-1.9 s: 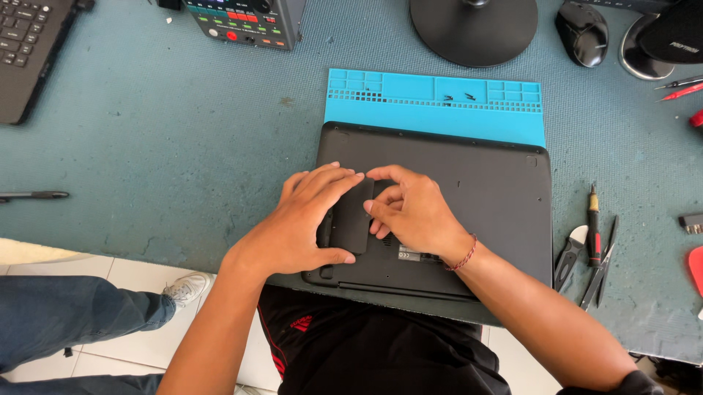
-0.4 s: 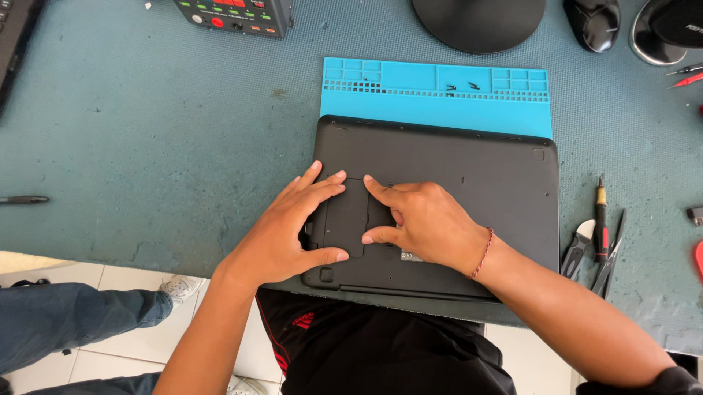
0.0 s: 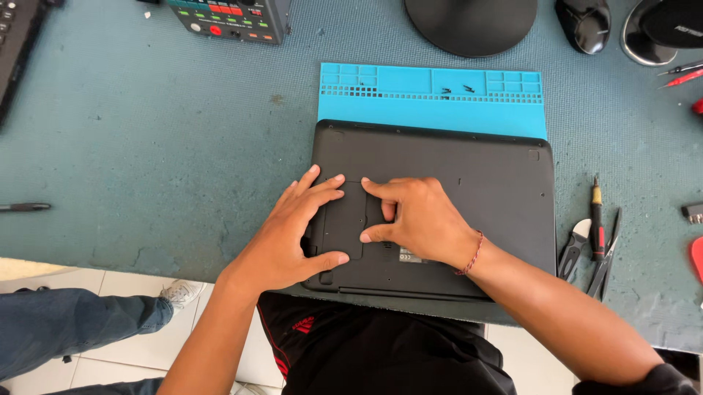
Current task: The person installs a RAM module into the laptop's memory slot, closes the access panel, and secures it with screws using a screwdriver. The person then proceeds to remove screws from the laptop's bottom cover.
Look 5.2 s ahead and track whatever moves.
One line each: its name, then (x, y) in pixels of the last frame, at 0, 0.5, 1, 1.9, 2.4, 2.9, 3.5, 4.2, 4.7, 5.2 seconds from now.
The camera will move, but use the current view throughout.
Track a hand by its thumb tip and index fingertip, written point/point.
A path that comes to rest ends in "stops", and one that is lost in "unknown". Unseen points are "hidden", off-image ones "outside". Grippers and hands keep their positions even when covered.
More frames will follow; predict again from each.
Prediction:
black and red screwdriver: (596, 222) (596, 222) (596, 222) (596, 222) (620, 222) (500, 225) (419, 99) (428, 198) (451, 267) (442, 257)
small screw: hidden hidden hidden hidden hidden hidden hidden (363, 183) (390, 257) (380, 262)
left hand: (347, 256)/(345, 194) (349, 253)/(349, 194) (347, 254)/(354, 187) (498, 299)/(508, 259) (590, 327)/(597, 285) (483, 209)/(476, 173) (315, 231)/(311, 206) (334, 229)/(329, 220) (385, 261)/(390, 257) (373, 267)/(379, 264)
right hand: (363, 239)/(361, 184) (364, 235)/(362, 184) (361, 236)/(355, 191) (613, 241)/(627, 233) (626, 237)/(621, 237) (511, 242)/(516, 231) (421, 104)/(422, 101) (444, 209)/(435, 200) (467, 276)/(460, 265) (466, 253)/(455, 252)

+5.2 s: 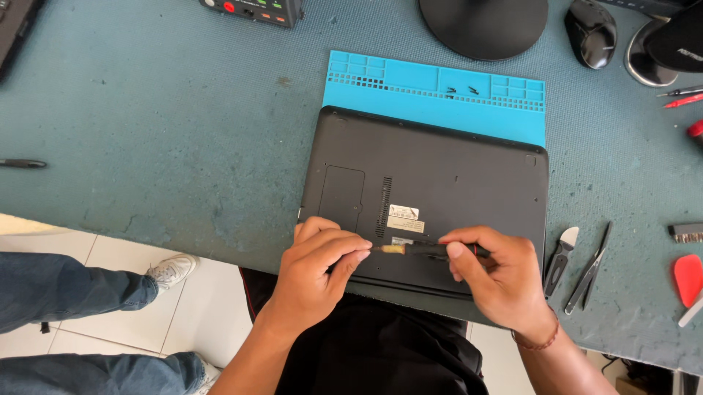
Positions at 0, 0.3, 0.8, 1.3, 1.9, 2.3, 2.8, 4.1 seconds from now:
black and red screwdriver: (431, 250) (408, 232) (376, 195) hidden hidden hidden hidden hidden
left hand: (362, 251)/(368, 248) (354, 245)/(351, 227) (353, 230)/(348, 206) (350, 230)/(347, 208) (348, 228)/(348, 206) (349, 229)/(351, 208) (351, 230)/(350, 206) (357, 231)/(350, 205)
right hand: (454, 246)/(444, 245) (411, 243)/(415, 226) (378, 200)/(375, 188) (359, 203)/(369, 196) (394, 234)/(366, 201) (379, 203)/(386, 200) (369, 208)/(386, 206) (375, 222)/(345, 194)

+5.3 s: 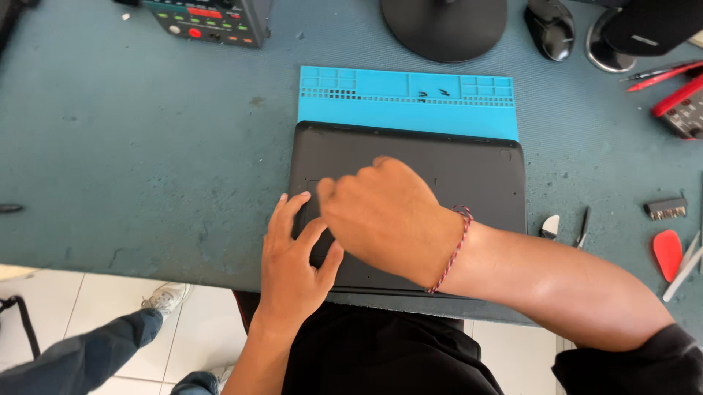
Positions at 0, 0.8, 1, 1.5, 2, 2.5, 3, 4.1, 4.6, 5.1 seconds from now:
black and red screwdriver: hidden hidden hidden hidden hidden (484, 131) (471, 100) (504, 286) (512, 298) (511, 297)
left hand: (337, 242)/(332, 223) (337, 241)/(330, 224) (340, 243)/(331, 224) (334, 243)/(323, 205) (339, 242)/(337, 220) (342, 241)/(345, 222) (342, 237)/(343, 223) (476, 279)/(488, 267) (489, 285)/(504, 272) (503, 283)/(502, 283)
right hand: (351, 209)/(353, 215) (356, 222)/(343, 211) (356, 206)/(360, 226) (352, 224)/(340, 229) (340, 215)/(360, 212) (487, 134)/(488, 129) (475, 108)/(475, 104) (518, 279)/(509, 283) (525, 296)/(516, 296) (523, 292)/(511, 294)

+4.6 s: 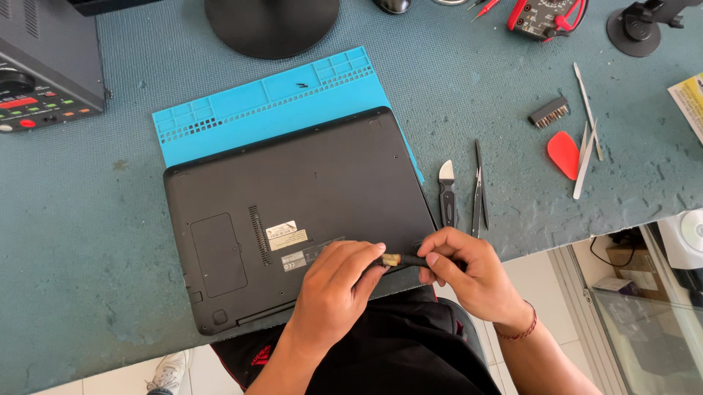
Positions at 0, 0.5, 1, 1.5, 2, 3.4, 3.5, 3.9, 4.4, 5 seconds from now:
black and red screwdriver: (420, 261) (419, 260) (416, 262) (418, 282) (428, 282) (469, 269) (473, 269) (473, 267) (474, 266) (481, 265)
bunch of black screws: hidden hidden hidden hidden hidden (427, 270) (429, 271) (423, 261) (424, 254) (428, 251)
left hand: (381, 262)/(382, 247) (387, 257)/(382, 258) (372, 262)/(381, 244) (382, 297)/(374, 301) (395, 296)/(393, 295) (402, 255)/(415, 256) (407, 255)/(420, 258) (404, 245)/(418, 242) (402, 243)/(405, 232) (406, 245)/(410, 240)
right hand: (430, 255)/(423, 258) (428, 252)/(419, 257) (428, 258)/(417, 259) (429, 273)/(420, 283) (442, 271)/(432, 284) (472, 271)/(474, 269) (474, 272)/(477, 269) (475, 271)/(478, 266) (476, 272)/(482, 267) (482, 269)/(487, 263)

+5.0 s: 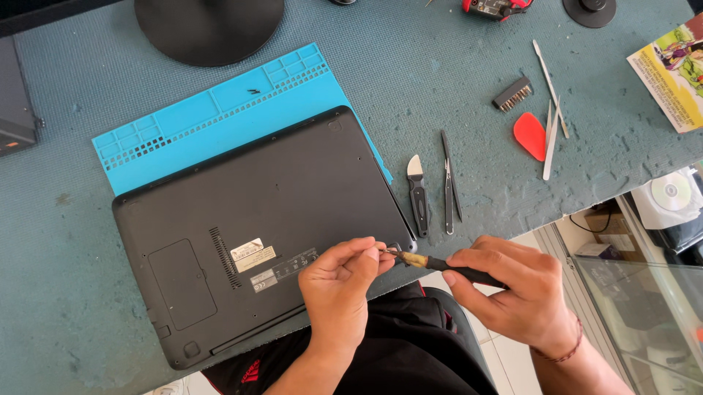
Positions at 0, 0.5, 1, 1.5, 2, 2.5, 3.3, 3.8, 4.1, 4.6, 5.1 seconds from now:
black and red screwdriver: (446, 266) (453, 260) (497, 232) (489, 231) (469, 232) (482, 232) (479, 244) (454, 237) (447, 237) (471, 233) (460, 235)
bunch of black screws: (397, 252) (399, 254) (421, 243) (419, 245) (412, 254) (409, 245) (414, 253) hidden hidden hidden hidden
left hand: (372, 250)/(376, 244) (384, 255)/(380, 244) (426, 279)/(404, 214) (408, 250)/(407, 244) (408, 264)/(406, 254) (399, 252)/(400, 239) (410, 258)/(413, 248) (424, 274)/(419, 218) (416, 259)/(414, 220) (419, 248)/(408, 238) (412, 245)/(408, 242)
right hand: (448, 270)/(452, 263) (454, 270)/(451, 248) (497, 232)/(532, 214) (488, 231)/(517, 210) (482, 225)/(491, 212) (487, 230)/(511, 209) (476, 241)/(505, 223) (448, 232)/(455, 209) (434, 237)/(443, 213) (466, 226)/(493, 203) (453, 228)/(471, 208)

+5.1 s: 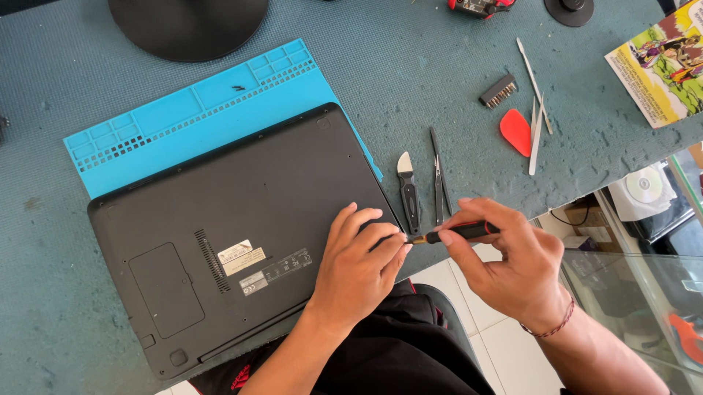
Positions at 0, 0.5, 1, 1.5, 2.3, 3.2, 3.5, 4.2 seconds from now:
black and red screwdriver: (455, 233) (446, 239) (436, 242) (415, 246) hidden hidden (416, 242) hidden
left hand: (405, 243)/(402, 240) (411, 262)/(412, 215) (409, 256)/(405, 223) (404, 259)/(398, 211) (404, 256)/(397, 212) stops
right hand: (447, 225)/(465, 206) (436, 236)/(447, 216) (427, 242)/(433, 220) (401, 266)/(442, 243) (408, 244)/(459, 249) (409, 248)/(454, 248) (431, 253)/(439, 237) (421, 270)/(425, 239)

